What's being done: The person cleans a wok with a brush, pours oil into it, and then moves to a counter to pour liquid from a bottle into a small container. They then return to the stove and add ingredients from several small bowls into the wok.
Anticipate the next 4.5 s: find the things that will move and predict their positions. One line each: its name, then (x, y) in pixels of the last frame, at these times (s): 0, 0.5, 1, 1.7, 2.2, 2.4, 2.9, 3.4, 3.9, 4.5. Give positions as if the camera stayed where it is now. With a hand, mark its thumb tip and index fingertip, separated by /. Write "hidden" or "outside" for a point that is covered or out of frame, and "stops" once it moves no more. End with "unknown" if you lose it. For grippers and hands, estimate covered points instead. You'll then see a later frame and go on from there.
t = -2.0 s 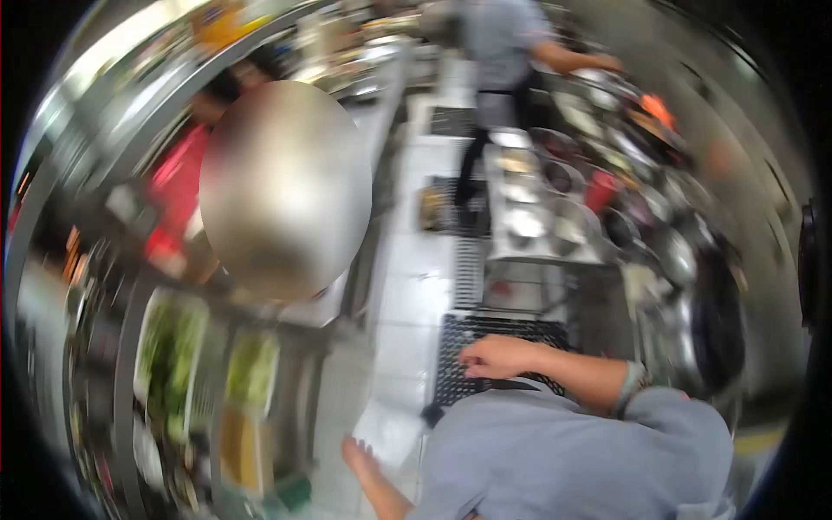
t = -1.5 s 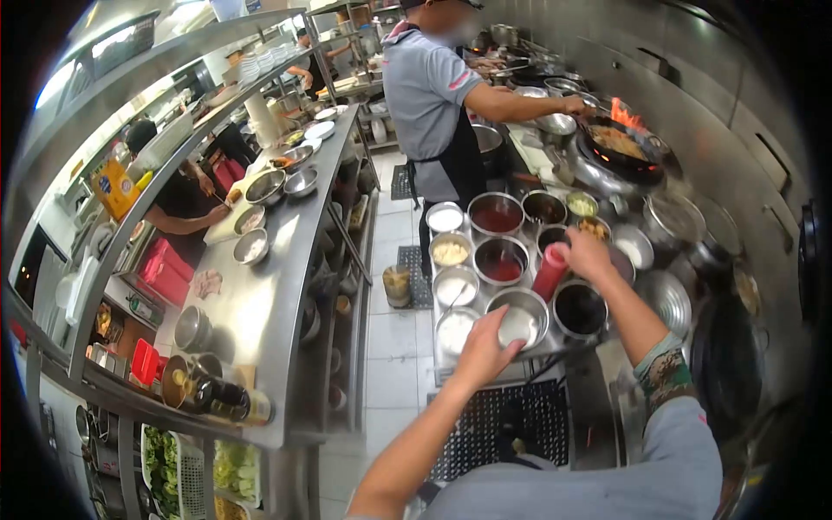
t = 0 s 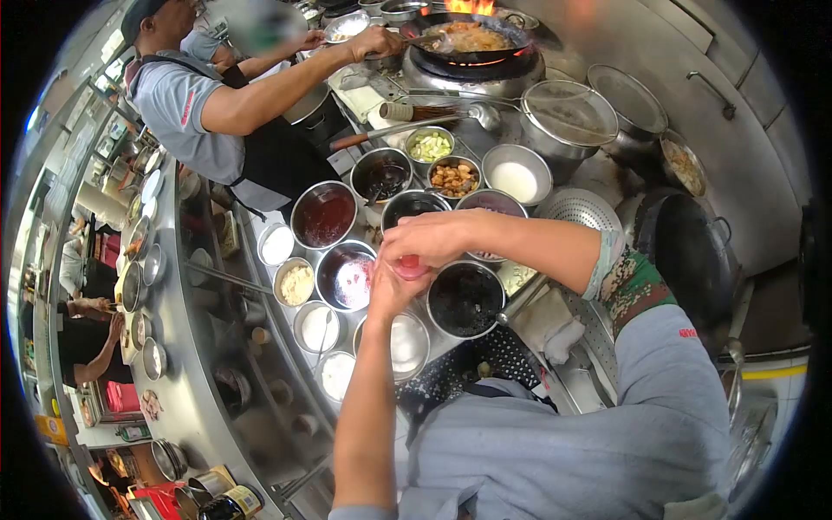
large dark soy sauce bottle: (230, 504) (230, 504) (230, 504) (229, 501) (238, 500) (239, 508) (368, 479) (486, 376) (459, 362) (455, 359)
small red squeeze bottle cap: (410, 260) (402, 262) hidden hidden hidden hidden (493, 237) stops
left hand: (429, 275)/(410, 252) (433, 282)/(401, 244) (367, 359)/(294, 324) outside (195, 517)/(201, 518) outside outside/(272, 502) (494, 423)/(535, 391) (442, 356)/(444, 317) (421, 364)/(394, 363)
right hand: (422, 269)/(400, 263) (410, 260)/(396, 254) (485, 239)/(489, 222) (232, 513)/(227, 501) (231, 516)/(235, 509) (232, 518)/(233, 511) (378, 511)/(393, 484) (552, 365)/(501, 359) (482, 371)/(474, 360) (457, 380)/(460, 362)

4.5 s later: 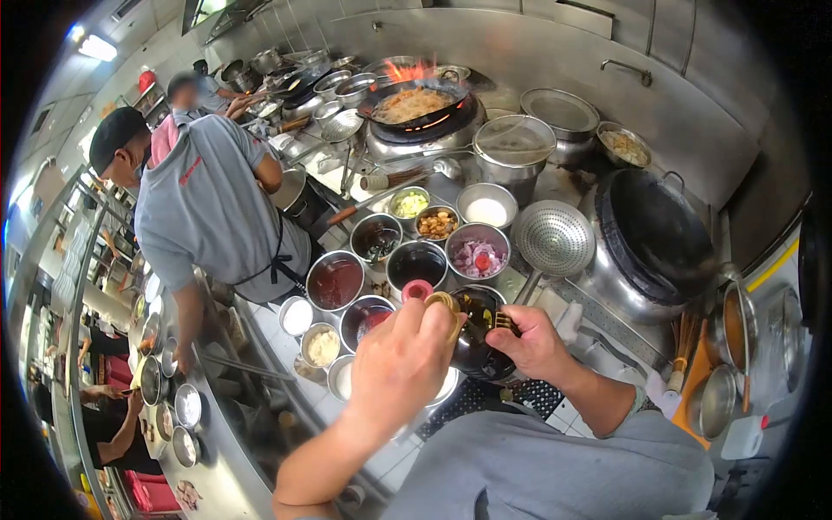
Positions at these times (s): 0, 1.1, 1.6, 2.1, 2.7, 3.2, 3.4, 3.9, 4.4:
large dark soy sauce bottle: (481, 335) (464, 325) (463, 321) (464, 317) (473, 314) (463, 313) (470, 313) (465, 313) (460, 315)
left hand: (458, 325)/(441, 324) (445, 332)/(418, 307) stops
right hand: (488, 335)/(486, 334) (458, 307)/(481, 312) (453, 301)/(477, 304) (452, 298)/(480, 300) stops

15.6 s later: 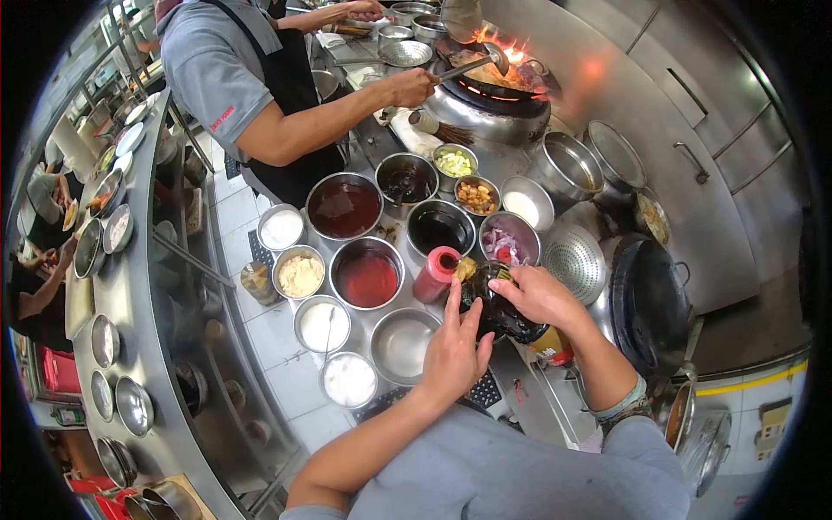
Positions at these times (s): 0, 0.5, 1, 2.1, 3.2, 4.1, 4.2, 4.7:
large dark soy sauce bottle: (512, 309) (512, 308) (513, 310) (546, 309) hidden hidden hidden hidden
left hand: (490, 337)/(479, 301) (492, 338)/(479, 301) (490, 337)/(479, 301) (564, 306)/(518, 211) unknown
right hand: (495, 283)/(515, 290) (494, 283)/(515, 289) (494, 284)/(513, 290) (577, 275)/(558, 277) unknown

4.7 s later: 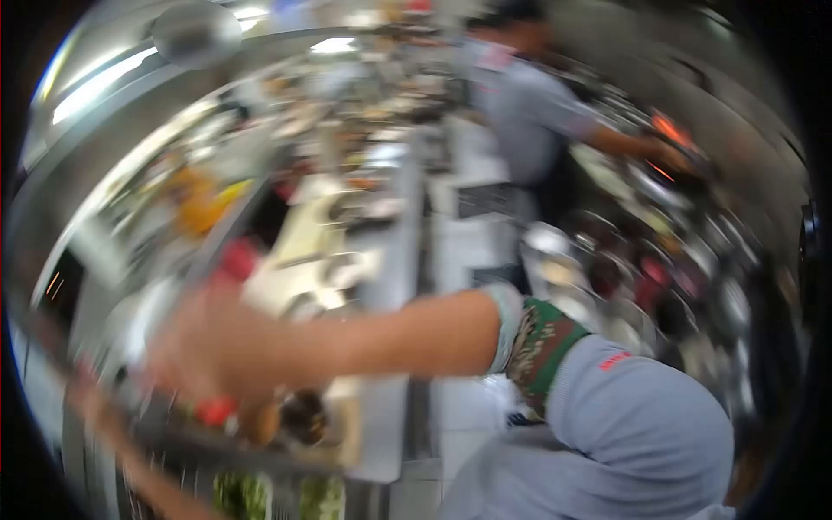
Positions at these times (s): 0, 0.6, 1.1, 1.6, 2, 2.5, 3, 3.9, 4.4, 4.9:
small red squeeze bottle cap: (683, 293) (683, 293) (693, 274) (659, 270) hidden hidden hidden hidden (659, 270) (659, 270)
left hand: (84, 356)/(64, 351) (530, 293)/(512, 263) (641, 270)/(629, 249) (655, 300)/(639, 268) (658, 295)/(645, 271) (656, 295)/(645, 270) (655, 295)/(642, 271) (645, 274)/(621, 253) (578, 221)/(573, 224) (558, 232)/(551, 235)
right hand: (175, 372)/(190, 361) (687, 283)/(689, 280) (692, 279)/(691, 271) (664, 276)/(656, 266) (653, 273)/(659, 271) (654, 270)/(660, 270) (652, 275)/(652, 264) (652, 266)/(657, 253) (647, 296)/(641, 285) (626, 292)/(625, 289)

